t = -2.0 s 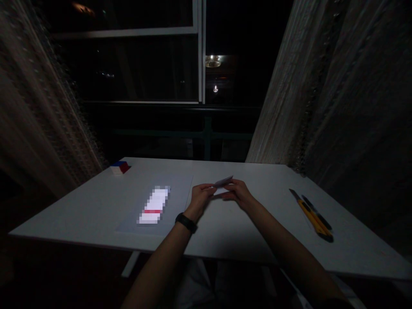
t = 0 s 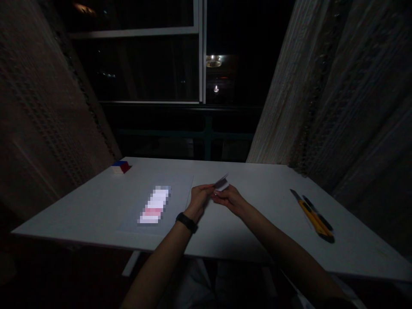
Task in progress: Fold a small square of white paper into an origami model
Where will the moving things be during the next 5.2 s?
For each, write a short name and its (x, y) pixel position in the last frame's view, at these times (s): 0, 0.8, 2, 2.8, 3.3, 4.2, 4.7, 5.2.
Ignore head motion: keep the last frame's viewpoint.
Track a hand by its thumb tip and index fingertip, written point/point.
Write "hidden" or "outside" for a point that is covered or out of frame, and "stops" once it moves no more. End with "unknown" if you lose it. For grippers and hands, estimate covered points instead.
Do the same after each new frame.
left hand: (215, 190)/(215, 185) (215, 189)/(214, 185) (216, 190)/(215, 186) (218, 193)/(218, 189) (223, 196)/(224, 199) (224, 199)/(226, 204) (224, 198)/(225, 201) (222, 198)/(223, 201)
right hand: (215, 193)/(216, 187) (214, 194)/(219, 185) (218, 193)/(221, 184) (219, 192)/(221, 181) (223, 186)/(226, 180) stops

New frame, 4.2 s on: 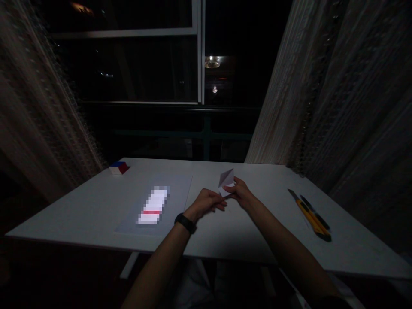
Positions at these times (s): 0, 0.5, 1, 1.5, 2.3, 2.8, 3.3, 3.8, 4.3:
small folded white origami paper: (226, 183) (227, 182) (226, 182) (224, 185) (211, 184) (211, 187) (213, 187) (213, 188) (217, 189)
left hand: (224, 199)/(226, 203) (224, 197)/(225, 200) (222, 198)/(223, 201) (221, 191)/(219, 191) (208, 185)/(206, 189) (209, 189)/(205, 192) (212, 189)/(208, 193) (212, 191)/(210, 193) unknown
right hand: (224, 189)/(225, 180) (224, 188)/(226, 180) (224, 188)/(227, 179) (225, 191)/(223, 183) (213, 186)/(211, 182) (216, 188)/(212, 186) (218, 188)/(217, 186) (211, 199)/(212, 188) (215, 198)/(215, 187)

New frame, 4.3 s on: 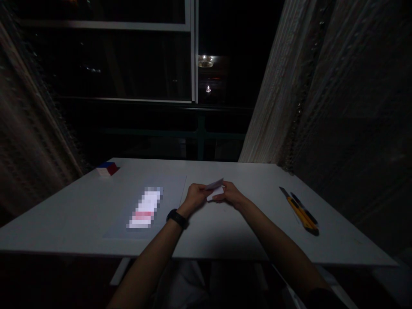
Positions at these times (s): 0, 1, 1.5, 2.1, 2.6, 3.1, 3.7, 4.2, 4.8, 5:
small folded white origami paper: (215, 190) (213, 188) (213, 187) (211, 187) (211, 188) (214, 182) (214, 183) (215, 184) (205, 179) (205, 178)
right hand: (214, 199)/(213, 188) (216, 194)/(217, 184) (216, 194)/(215, 185) (214, 191)/(216, 185) (214, 192)/(215, 186) (216, 187)/(219, 182) (214, 196)/(214, 187) (218, 198)/(216, 185) (224, 190)/(223, 180) (217, 187)/(218, 178)

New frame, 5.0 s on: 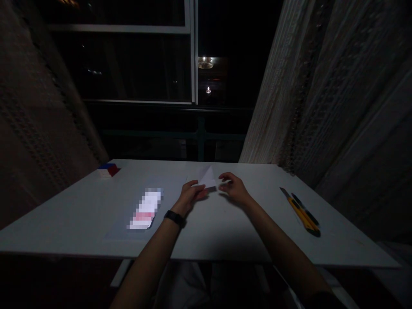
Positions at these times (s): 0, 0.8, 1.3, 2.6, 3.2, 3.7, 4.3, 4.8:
small folded white origami paper: (207, 179) (214, 191) (218, 192) (215, 195) (214, 192) (217, 192) stops
left hand: (205, 187)/(198, 181) (212, 191)/(215, 191) (214, 192)/(216, 194) (211, 188)/(210, 193) (209, 186)/(207, 188) (208, 188)/(210, 190) (211, 189)/(214, 192) (212, 191)/(214, 192)
right hand: (219, 188)/(220, 179) (217, 188)/(214, 189) (220, 188)/(219, 189) (223, 194)/(222, 195) (218, 190)/(219, 193) (220, 188)/(221, 190) (219, 188)/(219, 189) (217, 190)/(218, 191)

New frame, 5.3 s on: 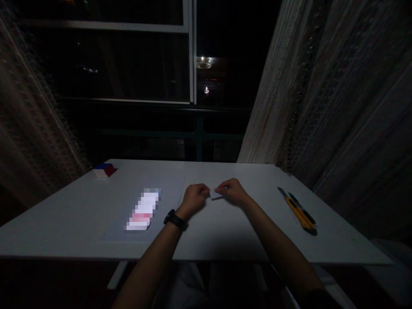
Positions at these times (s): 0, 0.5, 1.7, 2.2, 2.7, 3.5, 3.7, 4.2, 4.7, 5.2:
small folded white origami paper: (216, 194) (225, 190) (208, 183) (211, 179) (212, 181) (214, 187) (212, 189) (215, 187) (214, 184) (214, 183)
left hand: (208, 191)/(210, 193) (204, 187)/(206, 188) (207, 185)/(205, 185) (208, 182)/(211, 186) (212, 185)/(210, 187) (212, 187)/(209, 190) (213, 189)/(210, 188) (213, 190)/(208, 191) (210, 186)/(207, 185) (211, 185)/(207, 185)
right hand: (215, 191)/(216, 192) (223, 185)/(225, 186) (213, 192)/(209, 188) (215, 188)/(215, 188) (216, 186)/(222, 178) (215, 189)/(221, 193) (215, 190)/(217, 193) (215, 190)/(215, 188) (215, 195)/(214, 186) (215, 195)/(214, 188)

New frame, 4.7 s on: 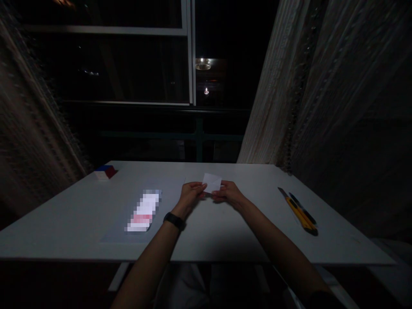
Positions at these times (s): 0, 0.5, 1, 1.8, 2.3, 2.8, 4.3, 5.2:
left hand: (208, 185)/(205, 185) (208, 185)/(205, 185) (213, 190)/(207, 187) (213, 193)/(208, 186) (212, 191)/(207, 187) (207, 184)/(207, 185) (204, 183)/(200, 179) (207, 184)/(205, 182)

